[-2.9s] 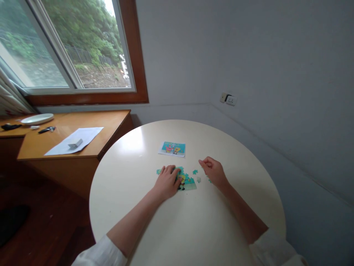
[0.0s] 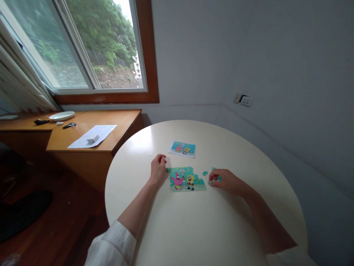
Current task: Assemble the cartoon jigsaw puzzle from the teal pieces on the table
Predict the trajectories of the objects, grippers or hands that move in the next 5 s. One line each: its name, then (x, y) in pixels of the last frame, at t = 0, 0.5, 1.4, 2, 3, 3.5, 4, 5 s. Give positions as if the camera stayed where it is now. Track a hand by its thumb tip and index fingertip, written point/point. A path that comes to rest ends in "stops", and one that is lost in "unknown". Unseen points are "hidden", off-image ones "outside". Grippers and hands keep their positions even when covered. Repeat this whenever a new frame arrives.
pale green puzzle piece: (210, 182) (204, 173) (174, 177) (169, 187) (170, 186) (169, 185) hidden hidden
left hand: (163, 158)/(167, 158) (164, 158)/(167, 158) (172, 159)/(169, 162) (170, 158)/(168, 162) (170, 158)/(168, 162) (168, 157)/(167, 162) (183, 176)/(182, 165) (181, 188)/(185, 179)
right hand: (212, 183)/(210, 182) (204, 175)/(203, 175) (172, 176)/(174, 175) (169, 185)/(167, 185) (170, 185)/(167, 183) (172, 181)/(170, 183) (211, 178)/(205, 168) (213, 186)/(207, 176)

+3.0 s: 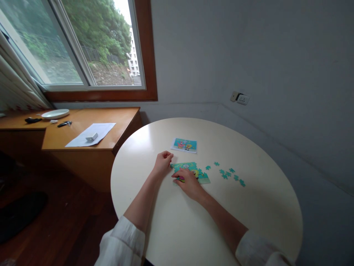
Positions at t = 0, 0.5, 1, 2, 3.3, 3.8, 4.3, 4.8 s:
left hand: (174, 154)/(172, 158) (172, 154)/(171, 158) (188, 171)/(186, 161) (185, 183)/(189, 174) (189, 181)/(190, 173) (186, 177)/(187, 170) (175, 167)/(176, 166) (174, 154)/(174, 153)
right hand: (174, 180)/(172, 179) (177, 176)/(175, 178) (214, 172)/(207, 163) (215, 180)/(209, 171) (213, 179)/(206, 173) (242, 175)/(235, 169) (223, 176)/(217, 171) (221, 171)/(218, 170)

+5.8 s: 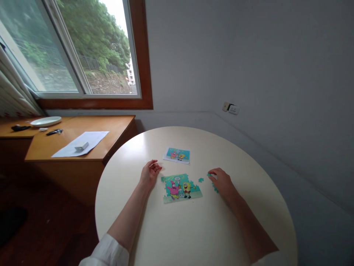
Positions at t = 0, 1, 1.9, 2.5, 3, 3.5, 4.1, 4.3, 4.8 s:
right hand: (210, 176)/(208, 174) (207, 171)/(203, 168) (206, 173)/(203, 172) (209, 173)/(204, 172) (206, 173)/(204, 172) (207, 174)/(204, 172) (203, 177)/(198, 175) (203, 180)/(199, 177) (202, 180)/(200, 179)

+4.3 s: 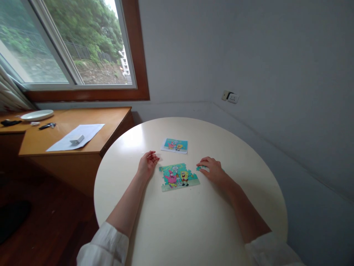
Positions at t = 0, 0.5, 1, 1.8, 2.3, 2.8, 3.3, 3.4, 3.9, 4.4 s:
rounded teal puzzle piece: (199, 168) (198, 168) (198, 168) (198, 165) (200, 163) (198, 162) (198, 163) (197, 162) (197, 161) (197, 165)
right hand: (201, 169)/(197, 167) (200, 169)/(198, 168) (200, 169)/(198, 168) (200, 167)/(197, 165) (199, 163)/(198, 162) (200, 165)/(196, 159) (199, 165)/(194, 158) (199, 165)/(194, 158) (198, 164)/(194, 158) (199, 167)/(194, 161)

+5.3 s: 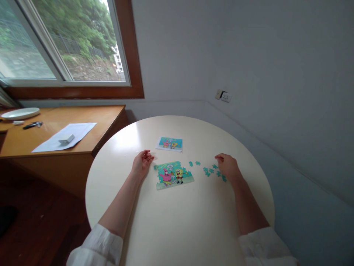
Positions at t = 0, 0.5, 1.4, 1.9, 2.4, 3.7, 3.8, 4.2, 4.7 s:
teal puzzle piece: (215, 166) (214, 166) (209, 164) (195, 163) (189, 163) (184, 165) (182, 167) (178, 169) (161, 173)
right hand: (220, 159)/(214, 159) (213, 167)/(213, 164) (209, 165)/(206, 159) (192, 163)/(192, 159) (188, 164)/(188, 156) (184, 167)/(182, 154) (183, 169)/(180, 156) (178, 172)/(177, 157) (177, 172)/(175, 162)

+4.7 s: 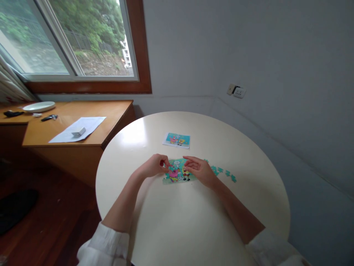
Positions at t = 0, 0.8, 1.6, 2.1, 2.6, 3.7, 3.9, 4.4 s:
teal puzzle piece: (168, 169) (165, 174) (165, 175) stops
left hand: (171, 173)/(168, 170) (163, 180)/(161, 175) (162, 182)/(161, 175) (163, 182)/(162, 175) (165, 177)/(162, 175) (164, 175)/(159, 172) (162, 174)/(158, 172) (160, 152)/(156, 154)
right hand: (184, 169)/(182, 158) (184, 171)/(180, 167) (184, 172)/(180, 168) (184, 172)/(180, 168) (183, 173)/(180, 168) (183, 173)/(180, 168) (183, 173)/(180, 168) (185, 166)/(184, 165)

